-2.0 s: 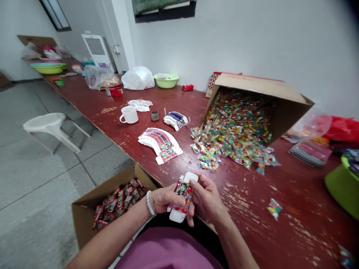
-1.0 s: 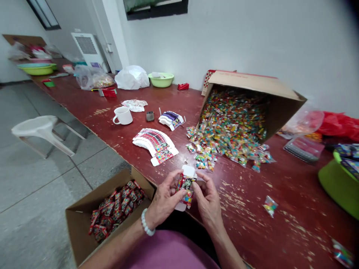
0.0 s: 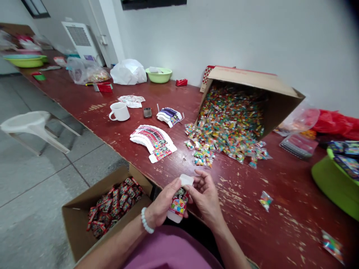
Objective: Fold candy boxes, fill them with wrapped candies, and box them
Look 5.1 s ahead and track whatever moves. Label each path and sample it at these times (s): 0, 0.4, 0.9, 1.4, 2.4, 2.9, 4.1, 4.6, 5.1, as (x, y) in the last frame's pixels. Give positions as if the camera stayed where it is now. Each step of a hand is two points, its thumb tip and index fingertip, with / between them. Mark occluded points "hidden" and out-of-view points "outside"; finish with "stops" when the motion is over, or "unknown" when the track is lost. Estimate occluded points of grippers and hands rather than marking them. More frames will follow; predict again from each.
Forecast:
red printed candy box: (179, 201) (180, 200) (181, 202) (180, 199) (182, 203) (182, 203) (182, 206) (180, 205) (151, 225)
clear packet of colorful candies: hidden hidden hidden hidden hidden hidden (200, 162) (199, 160) (193, 172)
left hand: (182, 180)/(191, 186) (181, 179)/(190, 187) (183, 181)/(192, 184) (182, 180)/(189, 184) (183, 178)/(192, 181) (184, 180)/(194, 183) (185, 181)/(195, 185) (188, 201)/(187, 188) (149, 234)/(154, 225)
right hand: (187, 185)/(196, 173) (188, 187)/(188, 190) (188, 187)/(189, 186) (188, 187)/(195, 181) (190, 190)/(188, 192) (189, 187)/(189, 191) (190, 191)/(185, 195) (198, 167)/(196, 159) (194, 174)/(192, 169)

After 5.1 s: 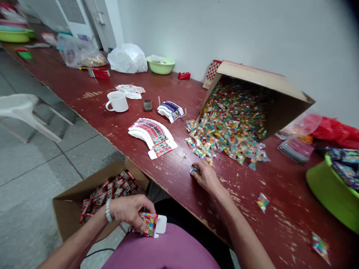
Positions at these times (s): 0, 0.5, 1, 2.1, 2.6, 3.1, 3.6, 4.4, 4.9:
red printed candy box: (149, 224) (172, 195) (178, 201) (171, 202) (172, 204) (169, 206) (159, 199) hidden hidden
red printed candy box: (163, 149) (163, 149) (163, 149) (163, 149) (163, 149) (163, 149) (163, 149) (163, 150) (182, 176)
clear packet of colorful candies: (194, 170) (188, 178) (188, 189) hidden hidden hidden hidden hidden hidden
left hand: (147, 234)/(152, 224) (177, 201)/(181, 191) (184, 208)/(188, 197) (175, 182)/(182, 177) (176, 180)/(186, 179) (174, 182)/(186, 182) (164, 178)/(170, 180) (155, 157)/(149, 158) (176, 198)/(177, 188)
right hand: (193, 172)/(192, 168) (193, 173)/(193, 171) (194, 183)/(192, 182) (180, 191)/(182, 179) (180, 193)/(179, 193) (177, 197)/(175, 197) (157, 211)/(158, 181) (179, 180)/(178, 171) (187, 173)/(184, 170)

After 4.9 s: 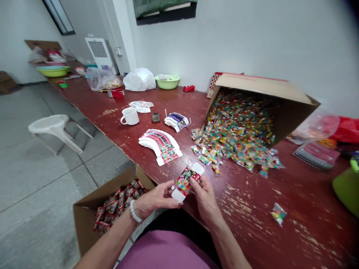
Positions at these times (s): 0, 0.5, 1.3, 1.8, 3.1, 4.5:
red printed candy box: (187, 181) (183, 196) (183, 205) (183, 212) (187, 203) (183, 208)
left hand: (180, 200)/(183, 192) (182, 212)/(195, 207) (189, 207)/(196, 214) (192, 229)/(194, 226) (189, 196)/(189, 188) (183, 188)/(196, 213)
right hand: (191, 178)/(189, 175) (185, 194)/(180, 187) (194, 195)/(192, 188) (192, 209)/(194, 211) (195, 190)/(193, 188) (189, 191)/(187, 193)

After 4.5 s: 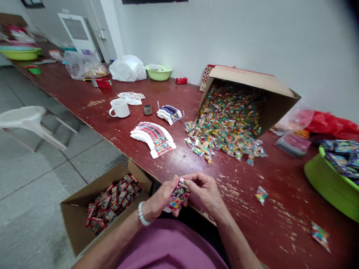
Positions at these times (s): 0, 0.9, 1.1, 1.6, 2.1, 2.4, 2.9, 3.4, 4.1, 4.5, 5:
red printed candy box: (178, 197) (168, 179) (170, 174) (183, 190) (180, 193) (176, 191) (177, 195) (177, 195) (171, 192) hidden hidden
clear packet of colorful candies: (208, 159) (209, 160) (198, 171) (195, 183) hidden hidden hidden hidden hidden hidden hidden
left hand: (178, 178)/(191, 200) (175, 175)/(171, 167) (172, 168)/(167, 162) (182, 198)/(185, 183) (187, 192)/(190, 182) (179, 172)/(185, 179) (177, 172)/(187, 179) (177, 172)/(190, 178) (173, 174)/(180, 171) (133, 181)/(138, 181) (158, 156)/(152, 151)
right hand: (185, 180)/(182, 183) (207, 161)/(210, 164) (202, 171)/(202, 174) (193, 180)/(197, 172) (193, 181)/(188, 177) (188, 185)/(186, 183) (186, 182)/(184, 184) (182, 183)/(184, 185) (170, 202)/(174, 175) (166, 188)/(171, 168) (166, 150)/(173, 145)

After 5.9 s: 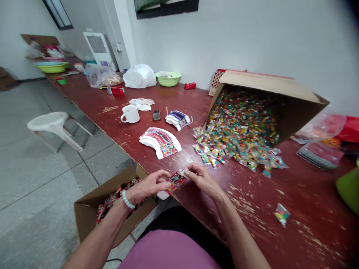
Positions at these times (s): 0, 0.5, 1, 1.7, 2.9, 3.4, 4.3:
red printed candy box: (176, 182) (177, 203) (181, 188) (186, 203) (183, 199) (181, 201) (178, 186)
left hand: (172, 185)/(173, 181) (178, 206)/(189, 203) (191, 194)/(190, 191) (189, 198)/(189, 187) (184, 182)/(195, 199) (183, 182)/(195, 190) (182, 184)/(179, 176)
right hand: (184, 171)/(183, 174) (188, 181)/(187, 169) unknown

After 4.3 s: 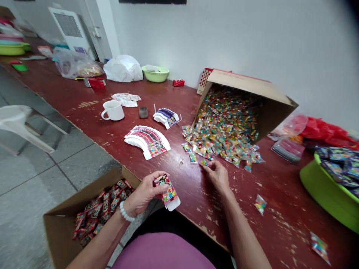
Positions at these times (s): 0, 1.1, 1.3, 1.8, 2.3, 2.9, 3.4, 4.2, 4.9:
red printed candy box: (167, 190) (174, 201) (172, 203) (175, 206) (176, 207) (165, 201) hidden hidden hidden
red printed candy box: (157, 150) (157, 150) (157, 150) (157, 150) (157, 150) (157, 150) (157, 150) (157, 150) (175, 193)
clear packet of colorful candies: (193, 158) (193, 158) (193, 158) (193, 158) (193, 158) (193, 158) (193, 158) (194, 166) (200, 171)
left hand: (171, 187)/(168, 178) (178, 183)/(185, 190) (176, 182)/(181, 188) (178, 183)/(183, 185) (181, 185)/(189, 187) (168, 183)/(174, 178) (110, 188)/(110, 186) (156, 154)/(150, 147) (176, 200)/(177, 195)
right hand: (203, 165)/(207, 167) (193, 191)/(193, 183) (185, 196)/(182, 195) (184, 194)/(181, 195) (183, 195)/(185, 197) (161, 215)/(166, 182) (172, 180)/(175, 164) (194, 170)/(194, 164) (186, 181)/(183, 178)

